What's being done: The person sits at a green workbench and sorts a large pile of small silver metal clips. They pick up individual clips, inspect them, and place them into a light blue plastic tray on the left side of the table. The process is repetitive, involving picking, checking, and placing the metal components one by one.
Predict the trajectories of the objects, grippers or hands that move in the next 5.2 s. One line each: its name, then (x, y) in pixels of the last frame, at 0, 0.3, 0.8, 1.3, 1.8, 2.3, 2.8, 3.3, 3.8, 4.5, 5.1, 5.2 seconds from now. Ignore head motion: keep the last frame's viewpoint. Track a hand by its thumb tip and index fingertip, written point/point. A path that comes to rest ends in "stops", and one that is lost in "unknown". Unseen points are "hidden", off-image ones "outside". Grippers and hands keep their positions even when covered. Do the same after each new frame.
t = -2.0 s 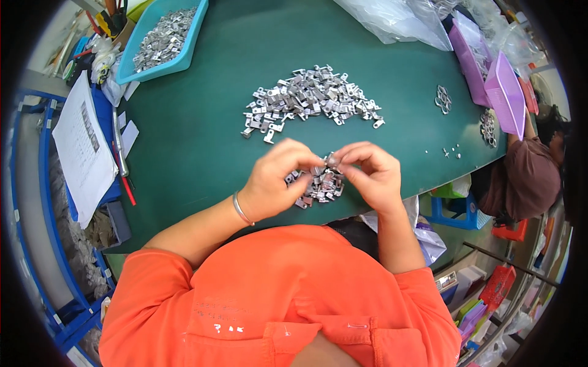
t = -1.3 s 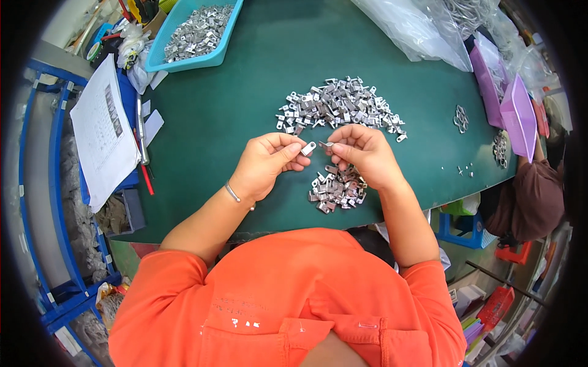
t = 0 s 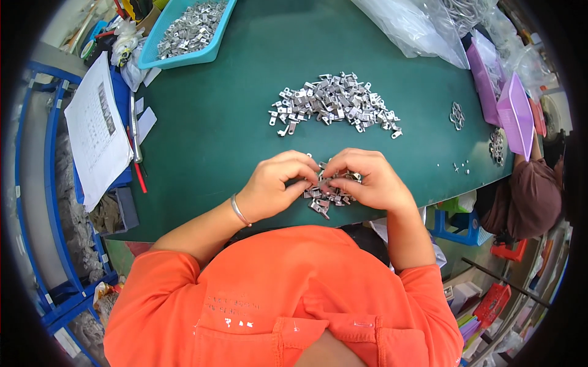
small silver metal clip: hidden (295, 128) (293, 133) (297, 178) (284, 183) stops
small silver metal clip: hidden hidden hidden hidden (312, 131) (323, 154) hidden hidden hidden hidden hidden hidden
small silver metal clip: hidden hidden hidden hidden (326, 125) (337, 152) hidden hidden hidden hidden hidden hidden
small silver metal clip: hidden hidden hidden hidden hidden hidden (344, 139) (340, 173) hidden hidden hidden hidden
small silver metal clip: hidden hidden hidden hidden hidden hidden hidden (295, 123) (315, 144) hidden hidden hidden
small silver metal clip: hidden hidden hidden hidden hidden hidden hidden hidden (367, 131) (345, 152) hidden hidden
small silver metal clip: hidden hidden hidden hidden hidden hidden hidden hidden hidden (337, 120) (336, 134) (337, 137)
left hand: (307, 175)/(310, 167) (286, 133)/(287, 125) (286, 130)/(291, 121) (303, 162)/(307, 154) (309, 132)/(311, 123) (310, 155)/(315, 147) (289, 126)/(292, 117) (291, 128)/(291, 122) (305, 140)/(311, 137) (325, 139)/(331, 125) (328, 140)/(335, 131) (328, 141)/(336, 132)
right hand: (336, 173)/(332, 164) (333, 127)/(335, 117) (312, 138)/(301, 129) (336, 157)/(336, 152) (331, 129)/(331, 123) (341, 151)/(333, 147) (348, 138)/(345, 128) (347, 171)/(342, 166) (370, 133)/(369, 126) (348, 160)/(348, 153) (360, 138)/(360, 135) (361, 139)/(360, 137)

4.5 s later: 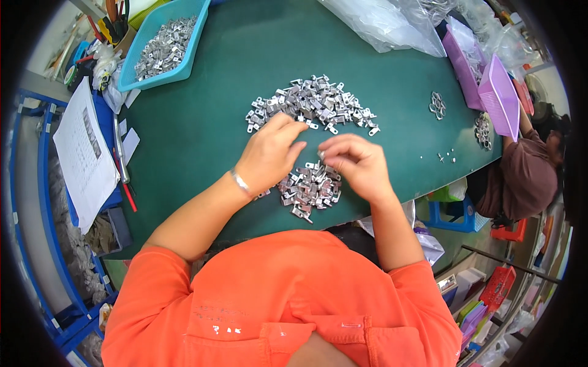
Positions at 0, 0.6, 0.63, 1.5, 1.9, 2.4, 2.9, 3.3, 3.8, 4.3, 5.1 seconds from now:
small silver metal clip: (311, 125) (312, 138) (313, 141) hidden hidden hidden hidden hidden hidden hidden hidden
small silver metal clip: hidden hidden hidden hidden (316, 142) (305, 175) hidden hidden hidden hidden hidden
small silver metal clip: hidden hidden hidden (340, 124) (334, 138) (329, 159) hidden hidden hidden hidden hidden
small silver metal clip: hidden hidden hidden hidden hidden hidden (332, 130) (319, 172) hidden hidden hidden
small silver metal clip: hidden hidden hidden hidden hidden hidden hidden hidden hidden (324, 119) (315, 172)
left hand: (301, 144)/(305, 130) (304, 145)/(311, 136) (305, 146)/(312, 136) (312, 135)/(313, 124) (304, 141)/(311, 138) (296, 175)/(301, 172) (272, 133)/(269, 125) (282, 133)/(274, 124) (277, 133)/(276, 126) (276, 132)/(274, 125) (271, 118)/(272, 114)
right hand: (326, 163)/(325, 156) (338, 139)/(338, 136) (338, 140)/(337, 138) (339, 133)/(343, 121) (338, 136)/(341, 133) (336, 165)/(345, 151) (332, 138)/(336, 127) (328, 167)/(327, 161) (337, 141)/(339, 133) (331, 122)/(332, 119) (327, 168)/(323, 164)

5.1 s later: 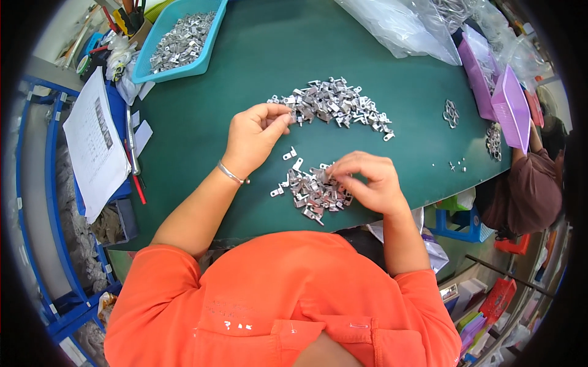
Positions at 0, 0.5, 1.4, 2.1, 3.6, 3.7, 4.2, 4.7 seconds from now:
small silver metal clip: hidden (310, 184) (333, 173) hidden hidden hidden hidden hidden
small silver metal clip: (289, 154) (292, 153) (308, 182) hidden hidden hidden hidden hidden
small silver metal clip: hidden hidden hidden (279, 127) (300, 126) (305, 131) hidden hidden
small silver metal clip: hidden hidden hidden hidden (316, 123) (320, 131) (315, 147) hidden
left hand: (288, 118)/(289, 113) (290, 157)/(295, 144) (301, 182)/(305, 179) (278, 129)/(275, 121) (293, 130)/(295, 126) (296, 134)/(299, 129) (309, 152)/(309, 124) (300, 139)/(304, 120)
right hand: (341, 171)/(338, 167) (323, 176)/(322, 168) (342, 159)/(336, 160) (344, 143)/(340, 142) (321, 136)/(322, 124) (323, 142)/(325, 132) (319, 154)/(313, 138) (316, 127)/(312, 115)

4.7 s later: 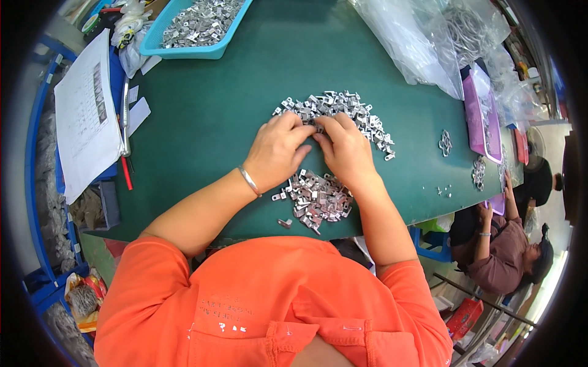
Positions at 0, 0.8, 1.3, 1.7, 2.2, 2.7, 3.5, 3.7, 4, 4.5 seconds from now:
small silver metal clip: hidden (303, 140) (310, 168) hidden hidden hidden hidden hidden hidden hidden
small silver metal clip: (319, 128) (319, 142) (329, 146) (323, 152) (311, 164) hidden hidden hidden hidden hidden
small silver metal clip: hidden hidden hidden hidden hidden (297, 126) (306, 155) (309, 172) hidden hidden
bunch of silver metal clips: (320, 198) (320, 198) (320, 198) (320, 198) (320, 198) (320, 198) (320, 198) (320, 198) (315, 195) (313, 175)
left hand: (304, 145)/(312, 127) (303, 145)/(304, 136) (307, 163)/(308, 159) (319, 160)/(322, 146) (300, 138)/(304, 129) (296, 130)/(296, 118) (297, 149)/(304, 148) (303, 176)/(305, 162) (308, 232)/(318, 159) (313, 148)/(316, 133)
right hand: (321, 136)/(320, 124) (325, 146)/(328, 137) (335, 155)/(331, 140) (331, 158)/(327, 144) (321, 163)/(318, 159) (312, 131)/(318, 136) (332, 176)/(324, 159) (331, 195)/(331, 160) (307, 225)/(331, 166) (302, 187)/(323, 151)

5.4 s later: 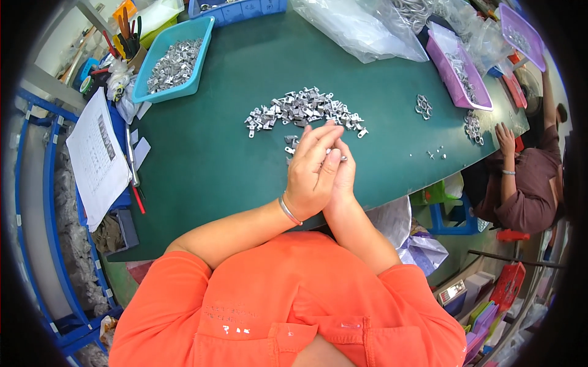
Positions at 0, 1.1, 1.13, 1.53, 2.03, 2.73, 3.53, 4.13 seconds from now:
bunch of silver metal clips: (333, 158) (367, 215) (367, 215) hidden hidden hidden hidden hidden
bunch of silver metal clips: (291, 147) (291, 147) (291, 147) (293, 185) hidden hidden hidden hidden
large pile of silver metal clips: (305, 108) (305, 108) (305, 108) (305, 108) (305, 108) (322, 114) (313, 112) (313, 112)
small silver metal clip: hidden hidden hidden hidden hidden hidden (323, 165) (315, 179)
small silver metal clip: hidden hidden hidden hidden hidden hidden (342, 161) (327, 189)
left hand: (334, 150)/(338, 129) (293, 217)/(301, 162) (293, 212)/(297, 157) (285, 207)/(266, 147) (244, 170)/(238, 148) (311, 146)/(309, 122) (321, 172)/(326, 158) (309, 177)/(309, 170)
right hand: (339, 137)/(322, 131) (399, 207)/(395, 203) (399, 207)/(396, 203) (290, 229)/(299, 163) (336, 204)/(338, 194) (349, 145)/(356, 124) (341, 168)/(348, 160) (331, 196)/(333, 191)

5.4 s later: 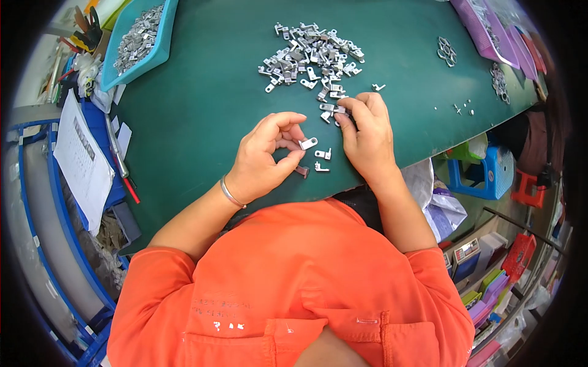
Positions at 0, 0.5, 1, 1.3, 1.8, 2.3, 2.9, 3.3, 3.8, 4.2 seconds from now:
small silver metal clip: (308, 143) (305, 164) (305, 164) (305, 164) (305, 164) hidden hidden hidden hidden hidden
small silver metal clip: (338, 110) (351, 132) (331, 147) (331, 147) (331, 147) (331, 147) hidden hidden hidden hidden
small silver metal clip: hidden hidden (324, 117) (321, 126) (313, 130) (316, 140) hidden hidden hidden hidden
small silver metal clip: hidden hidden hidden (336, 121) (338, 123) (339, 136) hidden hidden hidden hidden
small silver metal clip: hidden hidden hidden hidden hidden hidden (348, 110) (334, 137) hidden hidden
small silver metal clip: hidden hidden hidden hidden hidden hidden hidden (327, 106) (331, 116) (320, 143)
small silver metal clip: hidden hidden hidden hidden hidden hidden hidden hidden (345, 120) (330, 146)
left hand: (301, 152)/(304, 122) (307, 138)/(312, 126) (315, 121)/(318, 110) (314, 129)/(316, 116) (307, 140)/(306, 123) (307, 152)/(313, 139) (320, 103)/(322, 96) (323, 111)/(323, 101) (319, 113)/(329, 108) (310, 145)/(317, 143)
right hand: (343, 116)/(344, 102) (353, 145)/(354, 131) (342, 124)/(345, 114) (350, 128)/(345, 117) (339, 134)/(341, 125) (349, 136)/(341, 128) (352, 113)/(349, 106) (350, 129)/(345, 122) (350, 118)/(345, 107) (351, 117)/(344, 109)

